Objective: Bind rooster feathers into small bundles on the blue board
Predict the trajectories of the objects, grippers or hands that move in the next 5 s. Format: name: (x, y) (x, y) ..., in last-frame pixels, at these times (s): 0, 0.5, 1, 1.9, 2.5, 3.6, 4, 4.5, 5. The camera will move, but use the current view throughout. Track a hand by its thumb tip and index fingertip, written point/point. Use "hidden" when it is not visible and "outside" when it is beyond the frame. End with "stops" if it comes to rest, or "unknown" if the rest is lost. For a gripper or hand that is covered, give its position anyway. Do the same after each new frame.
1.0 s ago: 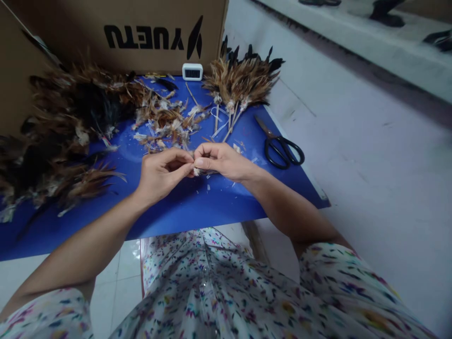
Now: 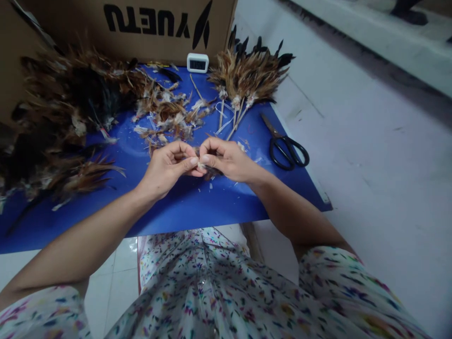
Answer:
small brown feather bundle: (203, 167) (197, 159) (197, 156) (199, 155) (196, 153) (193, 135) stops
left hand: (207, 160)/(194, 159) (202, 156)/(191, 157) (200, 154)/(194, 147) (200, 157)/(195, 150) (197, 149)/(191, 151) (195, 147)/(187, 150) (189, 144)/(181, 146) (192, 144)/(183, 147) (183, 141)/(183, 141)
right hand: (198, 161)/(203, 160) (195, 155)/(203, 160) (195, 154)/(200, 158) (200, 157)/(201, 161) (200, 151)/(202, 153) (197, 161)/(191, 162) (199, 158)/(198, 151) (193, 160)/(198, 153) (193, 159)/(196, 160)

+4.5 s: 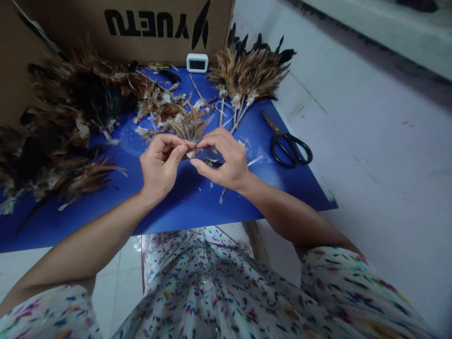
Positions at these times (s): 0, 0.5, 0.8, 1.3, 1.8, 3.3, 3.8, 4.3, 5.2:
left hand: (190, 143)/(182, 146) (181, 140)/(182, 140) (182, 140)/(183, 140) (191, 150)/(185, 140) (200, 155)/(187, 139) (197, 151)/(184, 141) (198, 152)/(186, 141) (199, 153)/(187, 142) (192, 147)/(182, 137)
right hand: (192, 159)/(197, 152) (193, 158)/(195, 159) (202, 146)/(203, 143) (200, 140)/(202, 145) (200, 139)/(203, 144) (190, 153)/(202, 145) (198, 156)/(193, 152) (199, 157)/(192, 156) (207, 147)/(202, 135)

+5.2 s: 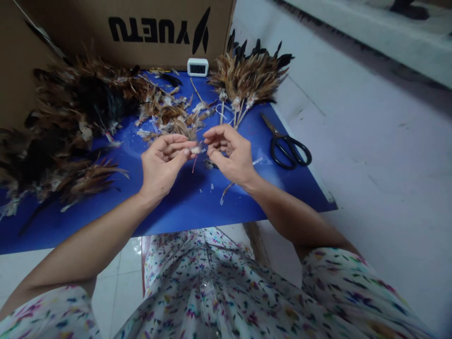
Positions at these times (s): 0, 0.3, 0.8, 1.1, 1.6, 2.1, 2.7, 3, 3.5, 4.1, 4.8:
small brown feather bundle: (189, 140) (191, 142) (192, 144) (193, 148) (193, 144) (194, 145) (194, 141) (194, 143) (195, 147) (196, 155) (196, 157)
left hand: (193, 150)/(183, 140) (195, 148)/(183, 140) (196, 150)/(184, 142) (197, 151)/(185, 143) (205, 160)/(184, 149) (198, 152)/(186, 151) (194, 149)/(183, 150) (197, 153)/(185, 151) (202, 160)/(186, 151) (201, 165)/(192, 153) (202, 168)/(189, 155)
right hand: (208, 149)/(202, 138) (203, 151)/(195, 140) (202, 148)/(196, 148) (200, 154)/(194, 152) (199, 152)/(194, 150) (197, 153)/(194, 152) (198, 150)/(202, 141) (198, 153)/(207, 144) (196, 160)/(207, 151) (195, 164)/(202, 157) (191, 168)/(197, 165)

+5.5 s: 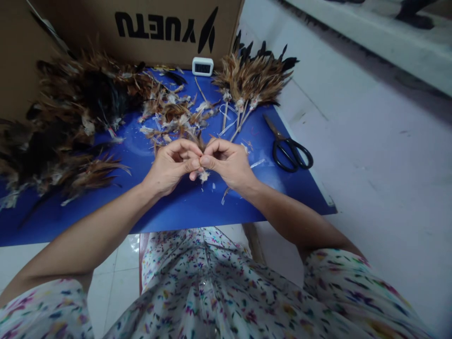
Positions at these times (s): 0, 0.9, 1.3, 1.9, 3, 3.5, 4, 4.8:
small brown feather bundle: (201, 153) (200, 150) (203, 146) (201, 148) (198, 157) (203, 170) (204, 169) (207, 168)
left hand: (205, 163)/(199, 156) (209, 155)/(196, 155) (207, 154)/(196, 153) (209, 156)/(194, 154) (197, 153)/(193, 153) (197, 154)/(195, 153) (198, 152)/(195, 154) (204, 152)/(192, 150)
right hand: (197, 160)/(205, 161) (202, 152)/(204, 156) (200, 155)/(205, 160) (205, 158)/(199, 153) (203, 156)/(203, 152) (197, 155)/(204, 149) (197, 153)/(206, 149) (203, 151)/(214, 141)

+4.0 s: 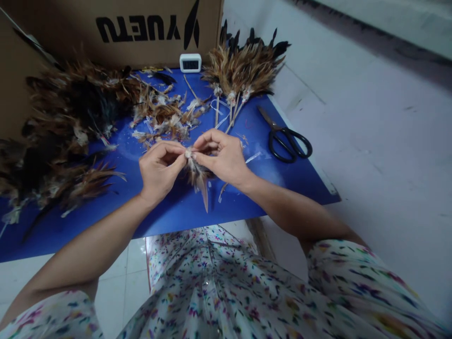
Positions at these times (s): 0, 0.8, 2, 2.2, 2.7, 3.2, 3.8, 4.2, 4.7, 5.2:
small brown feather bundle: (196, 169) (199, 168) (196, 162) (193, 159) (190, 143) stops
left hand: (188, 153)/(185, 155) (193, 152)/(183, 152) (198, 158)/(188, 155) (198, 157)/(186, 154) (195, 161)/(186, 156) (190, 161)/(185, 155) (193, 163)/(185, 157) (189, 158)/(187, 153) (197, 161)/(191, 155) (191, 158)/(191, 157)
right hand: (186, 155)/(196, 149) (193, 151)/(203, 140) (192, 153)/(205, 146) (194, 151)/(207, 147) (192, 152)/(208, 148) (194, 152)/(208, 150) (195, 153)/(208, 153) (194, 153)/(206, 151) (195, 153)/(208, 152) (194, 150)/(211, 143)

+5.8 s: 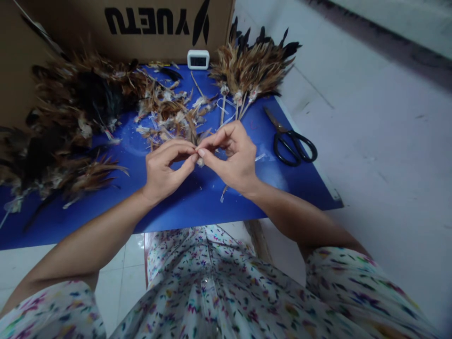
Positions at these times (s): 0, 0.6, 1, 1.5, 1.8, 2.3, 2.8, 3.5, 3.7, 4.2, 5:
left hand: (198, 156)/(196, 155) (198, 155)/(196, 158) (197, 153)/(195, 158) (193, 152)/(194, 157) (194, 153)/(195, 159) (195, 155)/(196, 159) (194, 151)/(196, 157) (187, 146)/(192, 151) (189, 146)/(192, 150) (186, 146)/(193, 150) (190, 149)/(187, 140)
right hand: (198, 151)/(216, 145) (194, 152)/(212, 142) (197, 150)/(216, 142) (196, 151)/(206, 138) (195, 153)/(208, 142) (196, 151)/(210, 141) (200, 147)/(216, 137) (197, 158)/(193, 148) (197, 154)/(194, 149) (198, 155)/(194, 156) (201, 157)/(193, 158)

